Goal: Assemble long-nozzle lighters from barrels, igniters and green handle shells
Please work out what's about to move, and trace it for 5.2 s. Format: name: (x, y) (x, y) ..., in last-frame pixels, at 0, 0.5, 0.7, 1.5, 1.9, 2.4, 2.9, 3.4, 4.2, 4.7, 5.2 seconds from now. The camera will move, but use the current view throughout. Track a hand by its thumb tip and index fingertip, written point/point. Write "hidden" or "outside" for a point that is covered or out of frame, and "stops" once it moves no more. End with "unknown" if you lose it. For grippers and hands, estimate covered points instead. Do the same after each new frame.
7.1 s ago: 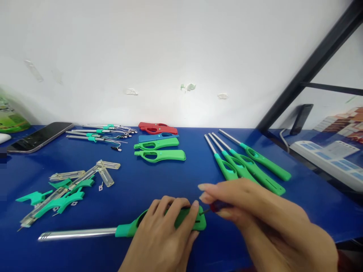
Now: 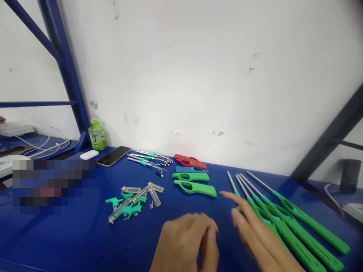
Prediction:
green handle shell half: hidden hidden hidden (197, 191) (197, 191) (197, 191) (196, 191) (196, 186) (181, 227) (189, 249) (190, 251)
green handle shell half: (197, 188) (197, 188) (197, 188) (213, 183) (215, 186) stops
metal barrel with wires: (145, 163) hidden hidden hidden hidden hidden hidden (146, 161) (146, 156) (142, 245) (143, 246)
left hand: (205, 227)/(217, 238) (151, 157)/(147, 152) (158, 156)/(156, 150) (160, 165)/(158, 160) (154, 162)/(152, 156) (148, 166)/(149, 160) (148, 168)/(148, 161) (149, 166)/(149, 160) (154, 159)/(152, 154) (151, 246)/(158, 239) (146, 248)/(158, 244)
right hand: (233, 214)/(227, 192) (188, 211)/(180, 205) (198, 190)/(195, 182) (217, 187)/(215, 181) (215, 186)/(215, 180) (202, 197)/(202, 189) (202, 196)/(201, 188) (202, 191)/(199, 184) (190, 233)/(183, 216) (202, 259)/(189, 238) (204, 262)/(191, 241)

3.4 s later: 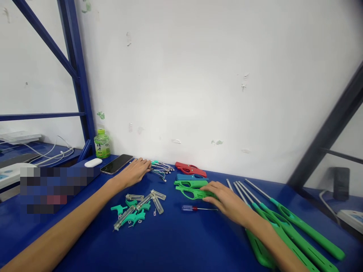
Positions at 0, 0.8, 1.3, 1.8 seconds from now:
green handle shell half: (197, 193) (184, 234) (192, 257) (193, 258)
metal barrel with wires: (149, 168) (151, 164) (151, 247) (150, 250)
left hand: (151, 174)/(151, 168) (157, 167)/(156, 162) (157, 250)/(163, 244) (151, 254)/(162, 251)
right hand: (203, 198)/(200, 191) (193, 240)/(185, 223) (204, 266)/(192, 245) (207, 268)/(193, 248)

